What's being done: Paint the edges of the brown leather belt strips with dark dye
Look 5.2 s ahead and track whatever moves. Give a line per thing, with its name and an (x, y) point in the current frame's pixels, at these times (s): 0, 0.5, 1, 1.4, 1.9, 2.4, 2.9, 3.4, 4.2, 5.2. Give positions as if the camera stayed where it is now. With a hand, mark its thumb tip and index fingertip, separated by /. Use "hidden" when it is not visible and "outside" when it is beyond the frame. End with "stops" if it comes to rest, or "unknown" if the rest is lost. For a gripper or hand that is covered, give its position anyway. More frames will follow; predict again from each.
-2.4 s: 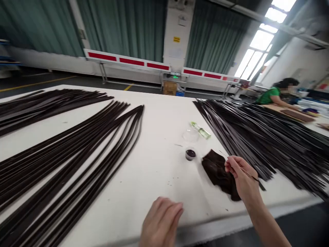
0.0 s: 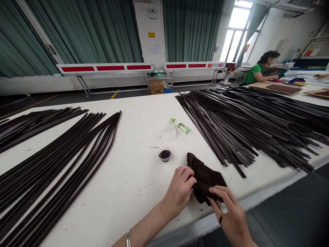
dark brown cloth: (205, 180) (227, 184) (220, 220) (198, 203) (199, 200) (201, 205) (211, 183) (199, 212) (199, 190) (195, 189)
thin metal dye applicator stick: (225, 200) (286, 204) (239, 179) (223, 170) (223, 160) (241, 166) (299, 137) outside (227, 174) outside
left hand: (190, 184)/(197, 187) (202, 176)/(206, 175) (192, 184)/(193, 180) (176, 191)/(174, 188) (175, 182)/(176, 184) (176, 185)/(178, 186) (179, 171)/(184, 170) outside (175, 185)/(180, 175) (173, 183)/(174, 171)
right hand: (213, 198)/(209, 188) (257, 178)/(252, 170) (246, 162)/(246, 155) (213, 173)/(213, 166) (213, 169)/(213, 163) (228, 172)/(226, 173) (262, 146)/(259, 137) (255, 242)/(249, 233) (216, 176)/(216, 175) outside

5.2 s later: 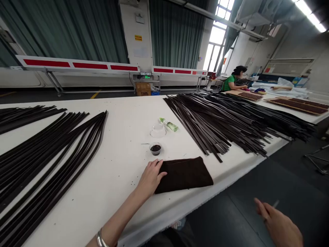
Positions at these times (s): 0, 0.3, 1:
thin metal dye applicator stick: (272, 209) (254, 205) (201, 196)
left hand: (164, 170)/(165, 161) (166, 171)/(165, 169) (180, 153)/(175, 146)
right hand: (257, 202)/(255, 208) (246, 208)/(243, 194) (195, 186)/(196, 178)

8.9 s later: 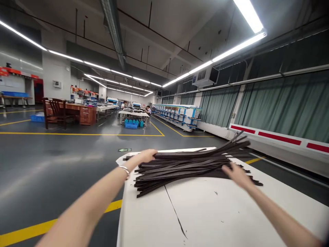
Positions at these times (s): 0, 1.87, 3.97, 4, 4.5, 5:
bundle of brown leather strips: (198, 155) (193, 174) stops
bundle of brown leather strips: hidden outside outside outside (153, 204) (185, 170)
left hand: (160, 157)/(159, 154) outside unknown

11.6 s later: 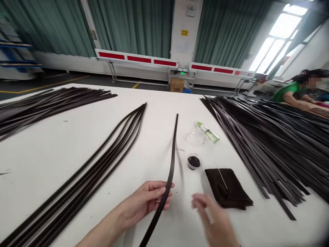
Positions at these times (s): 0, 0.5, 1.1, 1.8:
thin metal dye applicator stick: (223, 180) (220, 174) (210, 147) (201, 152)
single brown leather strip: (169, 184) (171, 169) (170, 169) (170, 165)
left hand: (168, 187)/(173, 185) (170, 176)/(174, 176) (168, 175)/(173, 175) (166, 177)/(169, 176)
right hand: (197, 202)/(192, 201) (230, 180)/(216, 174) (211, 147)/(206, 150) (199, 156)/(199, 163)

